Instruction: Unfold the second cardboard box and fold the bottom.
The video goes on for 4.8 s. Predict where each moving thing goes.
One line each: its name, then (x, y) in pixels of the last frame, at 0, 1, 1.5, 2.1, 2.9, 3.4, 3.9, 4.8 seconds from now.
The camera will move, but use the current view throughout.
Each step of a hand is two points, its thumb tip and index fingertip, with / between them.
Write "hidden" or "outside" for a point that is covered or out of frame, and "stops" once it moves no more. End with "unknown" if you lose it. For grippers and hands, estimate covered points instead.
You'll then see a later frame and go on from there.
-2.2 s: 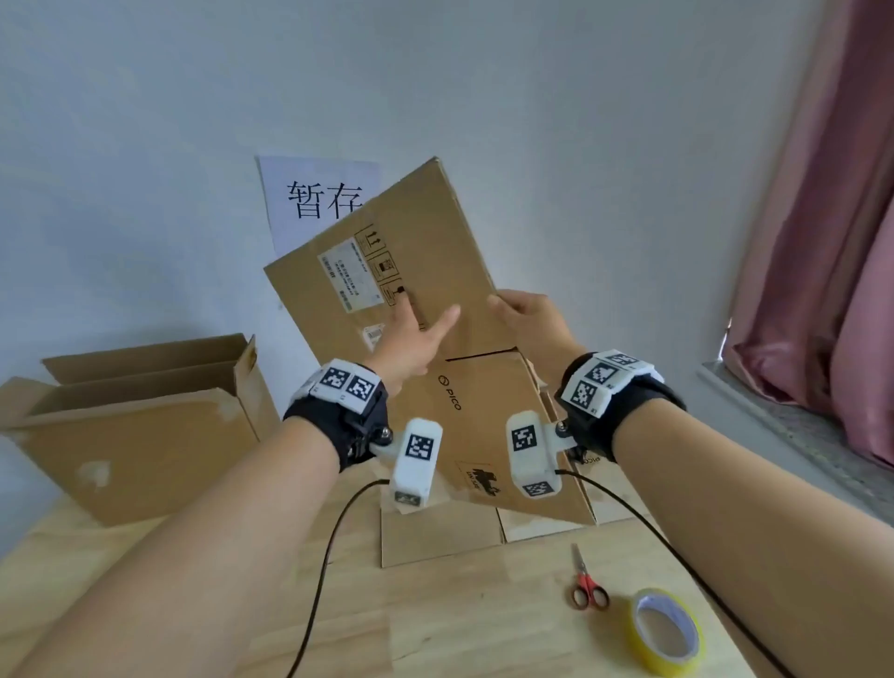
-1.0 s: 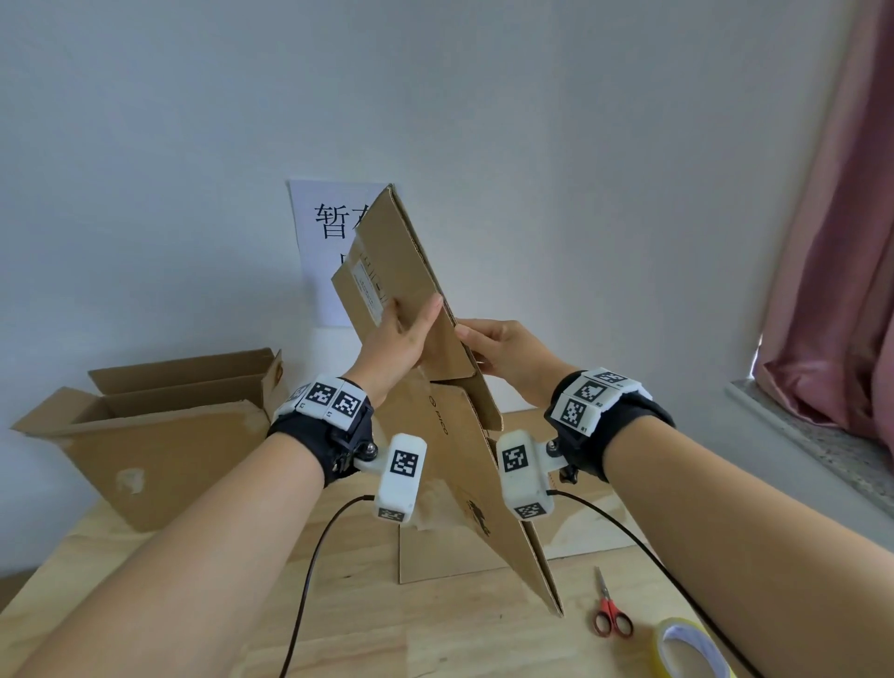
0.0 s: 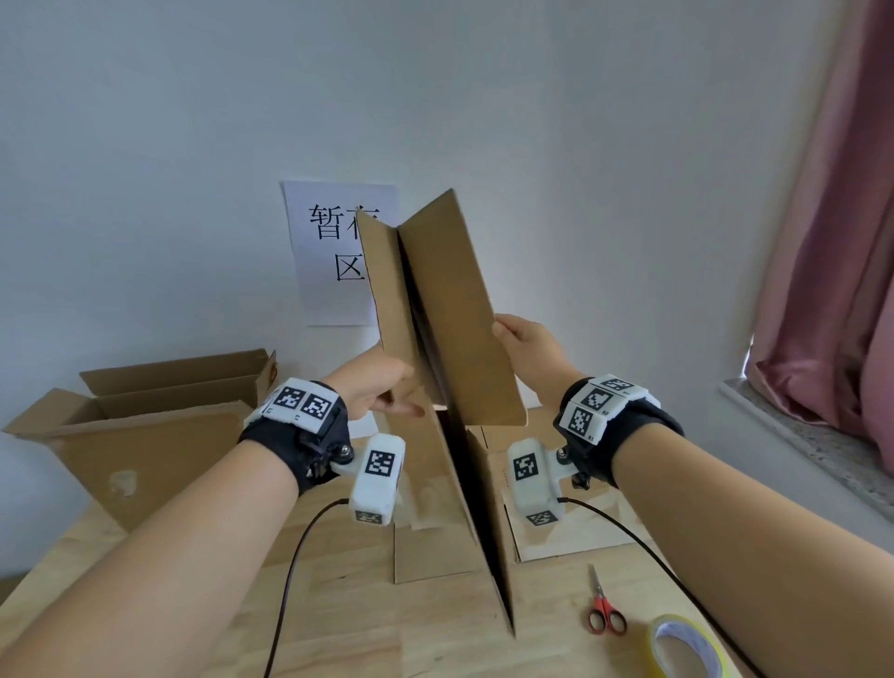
brown PICO cardboard box: (444, 398) (458, 392) (474, 408) (506, 386) (525, 425) (514, 398) (488, 384) (437, 457)
left hand: (413, 379)/(412, 369) (382, 364)/(451, 352) (383, 448)/(394, 425) (478, 487)/(453, 492) (438, 331)/(423, 337) (407, 318)/(401, 325) (396, 345)/(372, 296) (461, 326)/(448, 328)
right hand: (495, 326)/(480, 324) (543, 396)/(540, 401) (556, 404)/(549, 407) (568, 390)/(558, 384) (656, 375)/(663, 351) (635, 394)/(653, 415) (589, 364)/(575, 381) (471, 358)/(455, 347)

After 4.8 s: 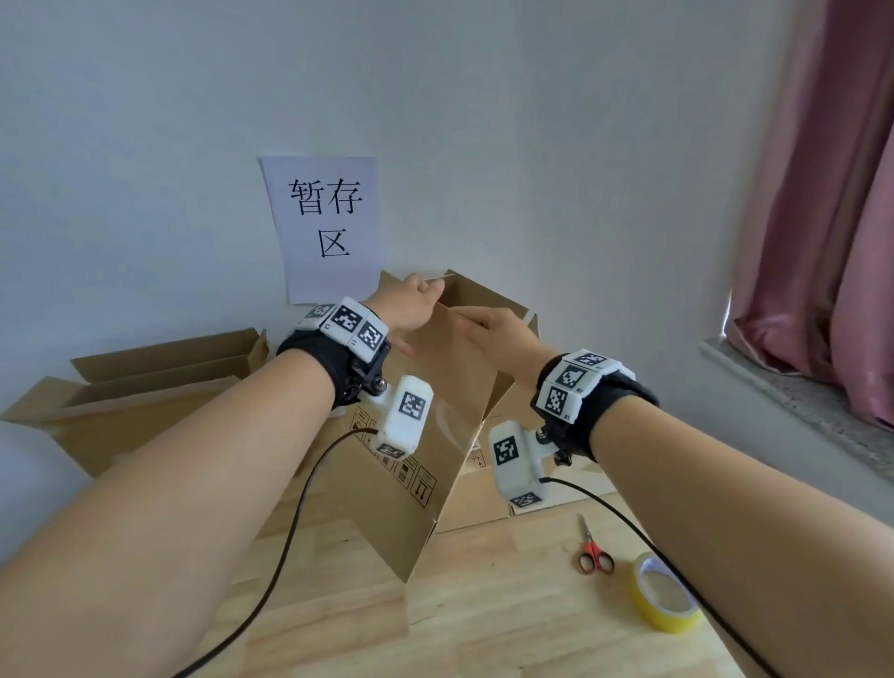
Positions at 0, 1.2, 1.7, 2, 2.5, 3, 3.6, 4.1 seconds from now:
brown PICO cardboard box: (426, 412) (424, 374) (449, 374) (444, 414) (436, 409) (439, 411) (432, 409) (420, 411)
left hand: (443, 286)/(431, 292) (278, 290)/(302, 275) (293, 341)/(318, 313) (300, 399)/(332, 364) (297, 403)/(282, 376) (445, 385)/(443, 372) (363, 395)/(389, 397) (339, 408)/(367, 405)
right hand: (454, 316)/(438, 308) (465, 265)/(470, 267) (450, 286)/(456, 284) (438, 367)/(443, 367) (484, 375)/(484, 373) (462, 377)/(475, 379) (534, 353)/(546, 332) (518, 350)/(517, 363)

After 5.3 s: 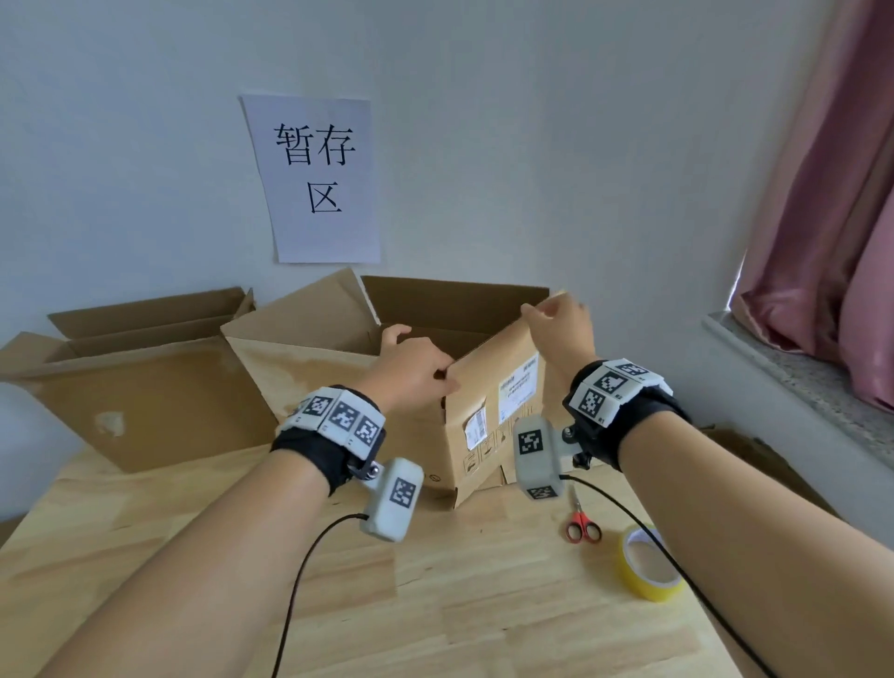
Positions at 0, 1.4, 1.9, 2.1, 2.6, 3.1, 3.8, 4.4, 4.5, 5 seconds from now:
brown PICO cardboard box: (412, 384) (462, 338) (465, 397) (460, 397) (456, 390) (459, 392) (460, 387) (460, 389) (460, 390) (453, 405)
left hand: (460, 377)/(438, 398) (407, 344)/(393, 358) (400, 393)/(396, 403) (408, 381)/(402, 397) (393, 385)/(403, 359) (418, 452)/(422, 388) (424, 449)/(428, 391) (300, 359)/(365, 344) (312, 363)/(376, 352) (397, 393)/(407, 401)
right hand: (528, 304)/(536, 310) (586, 309)/(587, 308) (586, 355)/(582, 349) (580, 346)/(578, 350) (581, 338)/(572, 351) (604, 355)/(585, 305) (485, 426)/(492, 393) (516, 438)/(481, 386) (518, 435)/(482, 386) (542, 404)/(512, 374)

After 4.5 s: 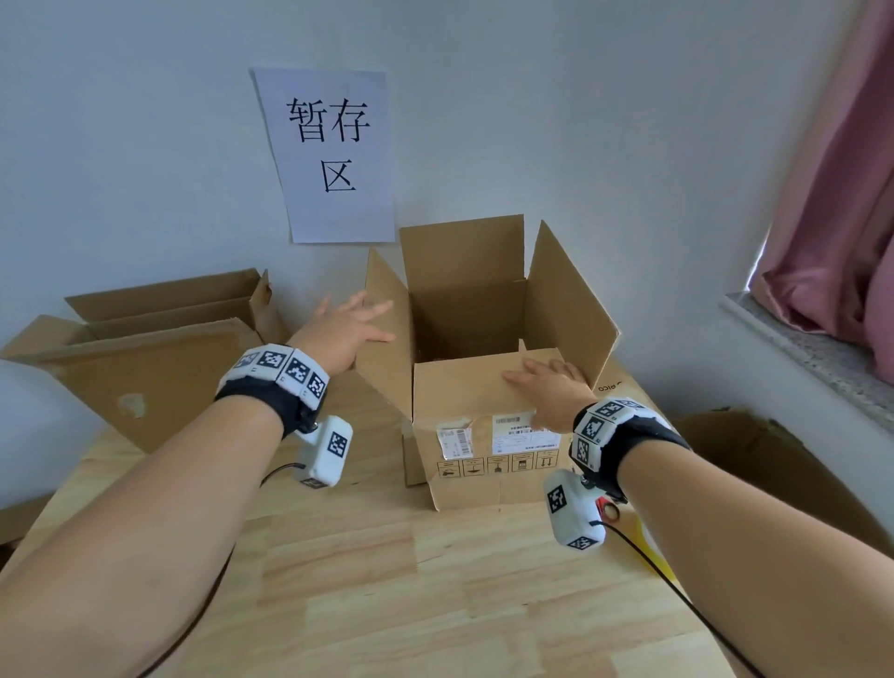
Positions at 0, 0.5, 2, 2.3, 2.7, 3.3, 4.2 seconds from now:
brown PICO cardboard box: (482, 370) (477, 385) (447, 379) (444, 379) (456, 381) (464, 380) (462, 375)
left hand: (334, 344)/(397, 333) (422, 373)/(432, 381) (375, 339)/(349, 296) (345, 371)/(334, 314) (460, 398)/(426, 403) (432, 417)/(440, 397) (424, 366)/(408, 342)
right hand: (540, 415)/(503, 366) (565, 384)/(534, 354) (513, 415)/(512, 373) (515, 416)/(513, 379) (524, 422)/(517, 380) (527, 422)/(517, 378) (544, 388)/(562, 366)

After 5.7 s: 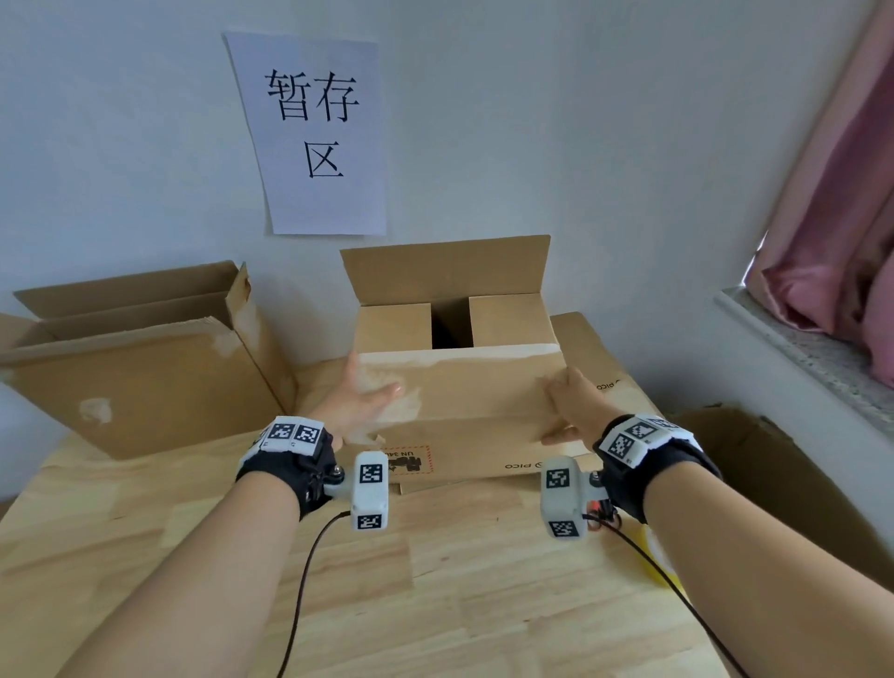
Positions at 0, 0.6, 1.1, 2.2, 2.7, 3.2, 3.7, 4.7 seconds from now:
brown PICO cardboard box: (455, 377) (431, 391) (450, 391) (442, 397) stops
left hand: (405, 386)/(360, 347) (378, 377)/(329, 335) (400, 402)/(356, 364) (378, 459)/(385, 372) (401, 422)/(387, 374) (380, 381)/(346, 343) (376, 381)/(346, 351) (365, 376)/(354, 352)
right hand: (544, 378)/(543, 369) (515, 401)/(525, 401) (543, 395)/(544, 391) (492, 289)/(495, 253) (519, 366)/(501, 340) (517, 370)/(506, 338) (517, 368)/(552, 344) (516, 367)/(524, 341)

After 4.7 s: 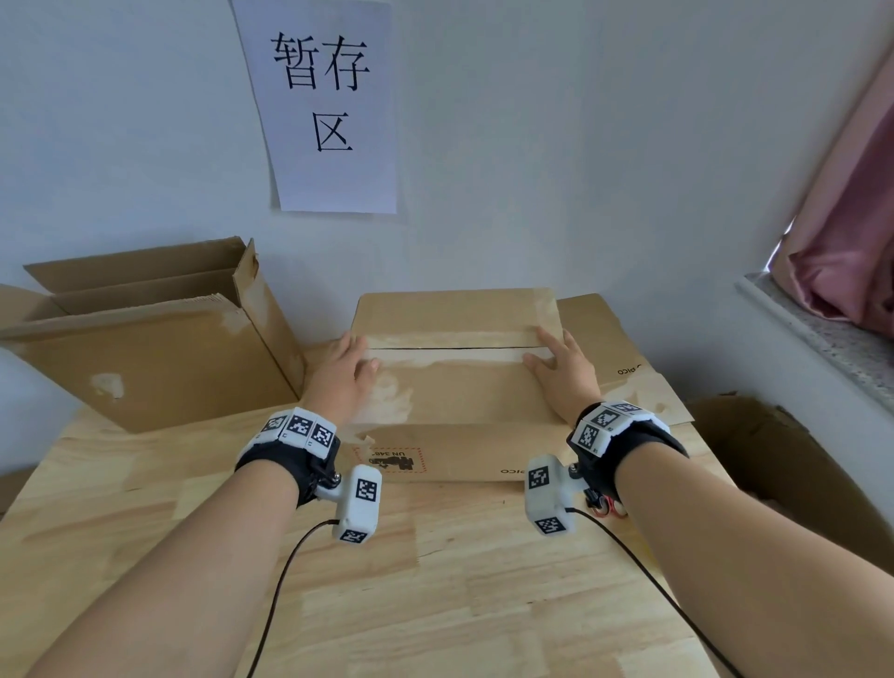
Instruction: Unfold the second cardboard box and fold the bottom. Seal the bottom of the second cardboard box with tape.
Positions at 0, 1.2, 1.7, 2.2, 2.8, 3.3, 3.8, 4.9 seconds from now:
yellow tape roll: hidden hidden hidden hidden (683, 538) (694, 539) (695, 397) (503, 332)
left hand: (373, 359)/(362, 334) (371, 358)/(369, 336) (374, 357)/(371, 336) (459, 359)/(459, 329) (459, 362)/(462, 333) (457, 360)/(459, 333) (458, 356)/(460, 329) (450, 317)/(473, 308)
right hand: (528, 352)/(537, 326) (564, 344)/(566, 321) (565, 345)/(564, 323) (563, 342)/(562, 322) (670, 515)/(658, 503) (666, 565)/(670, 553) (696, 389)/(677, 387) (523, 287)/(535, 328)

